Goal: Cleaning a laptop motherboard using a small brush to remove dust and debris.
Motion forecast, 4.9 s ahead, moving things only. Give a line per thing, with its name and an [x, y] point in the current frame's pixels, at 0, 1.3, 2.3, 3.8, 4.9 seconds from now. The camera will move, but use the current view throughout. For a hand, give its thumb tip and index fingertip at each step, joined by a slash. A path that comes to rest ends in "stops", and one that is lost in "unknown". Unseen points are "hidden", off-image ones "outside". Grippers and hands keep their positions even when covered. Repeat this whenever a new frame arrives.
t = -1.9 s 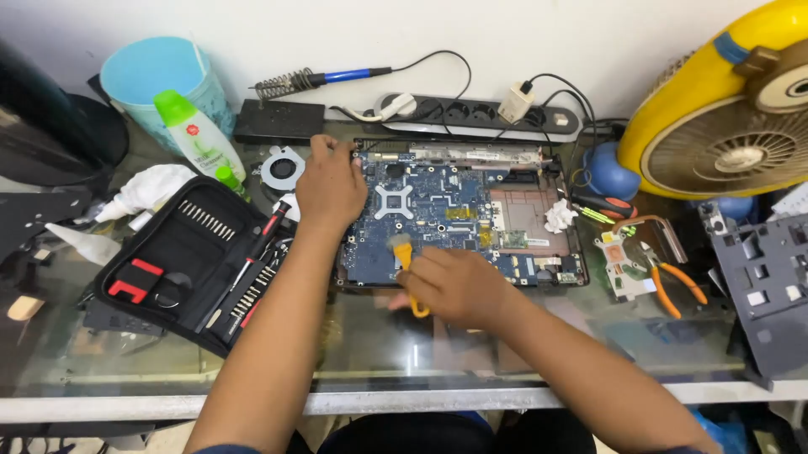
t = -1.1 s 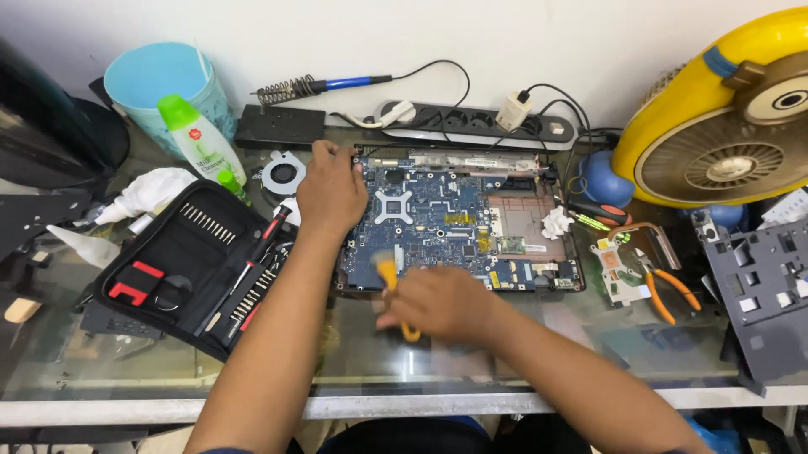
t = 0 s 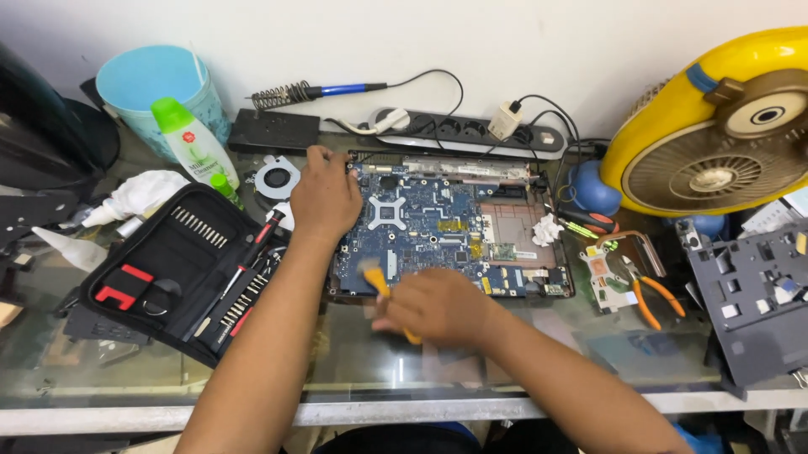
small yellow-handled brush: [389, 300] [393, 302] [404, 294] [403, 271] [404, 282]
right hand: [374, 326]/[394, 313] [379, 319]/[401, 310] [391, 304]/[408, 303] [389, 283]/[406, 281] [388, 294]/[406, 292]

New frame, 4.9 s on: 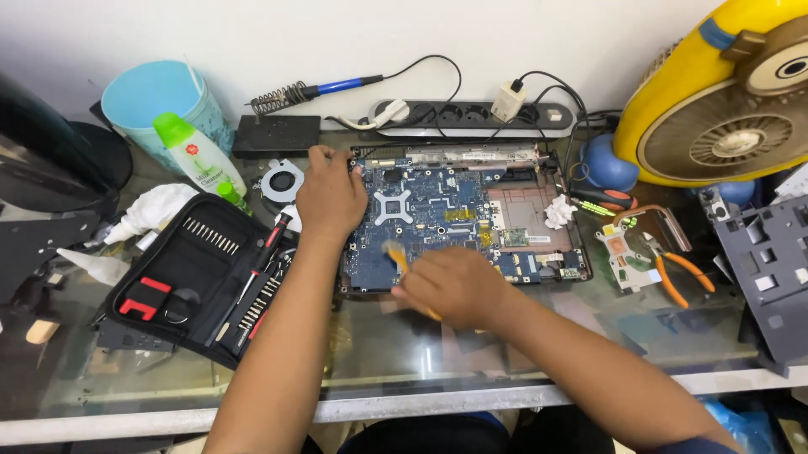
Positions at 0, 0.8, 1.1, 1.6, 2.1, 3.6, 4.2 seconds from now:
small yellow-handled brush: [410, 277] [411, 280] [413, 281] [418, 277] [419, 272] [426, 284] [427, 257]
right hand: [395, 291]/[413, 287] [392, 299]/[414, 293] [396, 294]/[416, 289] [402, 290]/[418, 285] [406, 282]/[420, 282] [412, 288]/[431, 292] [422, 252]/[436, 267]

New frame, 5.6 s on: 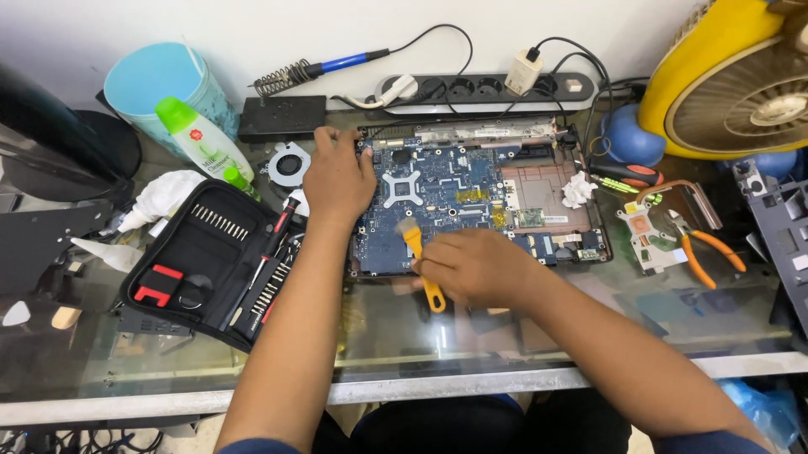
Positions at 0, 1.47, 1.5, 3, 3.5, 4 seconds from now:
right hand: [426, 272]/[429, 273] [422, 276]/[430, 276] [421, 272]/[432, 271] [409, 289]/[424, 285] [412, 290]/[425, 286] [417, 267]/[427, 265]

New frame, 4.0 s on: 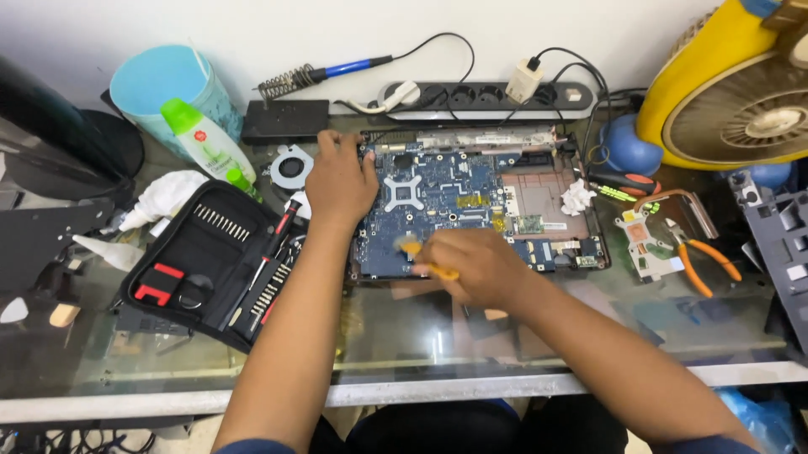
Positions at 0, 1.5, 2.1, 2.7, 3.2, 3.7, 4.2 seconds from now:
small yellow-handled brush: [425, 260] [426, 235] [450, 207] [458, 193] [459, 204] [460, 200] [454, 206]
right hand: [418, 271]/[427, 269] [442, 240]/[436, 244] [463, 219]/[458, 224] [471, 204]/[464, 208] [475, 211]/[469, 219] [475, 208]/[466, 215] [473, 211]/[467, 221]

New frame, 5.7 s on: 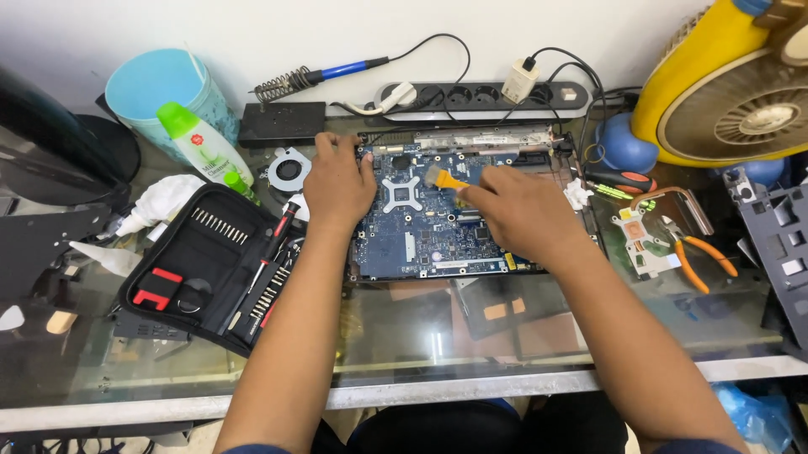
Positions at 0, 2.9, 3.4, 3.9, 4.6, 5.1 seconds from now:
small yellow-handled brush: [466, 188] [481, 185] [479, 180] [474, 190] [467, 201] [454, 213]
right hand: [484, 201]/[467, 199] [500, 202]/[480, 187] [495, 198]/[477, 182] [486, 205]/[474, 193] [487, 213]/[472, 205] [467, 220]/[458, 214]

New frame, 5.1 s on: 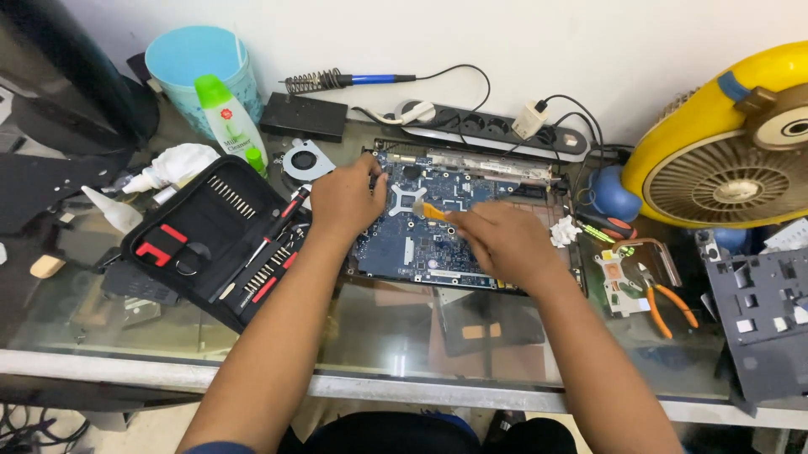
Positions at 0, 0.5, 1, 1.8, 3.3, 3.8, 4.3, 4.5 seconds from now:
small yellow-handled brush: [451, 219] [453, 220] [459, 218] [433, 244] [459, 240] [450, 256] [441, 256] [451, 238]
left hand: [383, 179]/[375, 176] [391, 189]/[389, 185] stops
right hand: [462, 227]/[454, 220] [463, 228]/[452, 221] [469, 225]/[459, 218] [444, 249]/[434, 248] [468, 244]/[465, 240] [457, 263]/[457, 257] [454, 259]/[444, 256] [460, 252]/[451, 249]

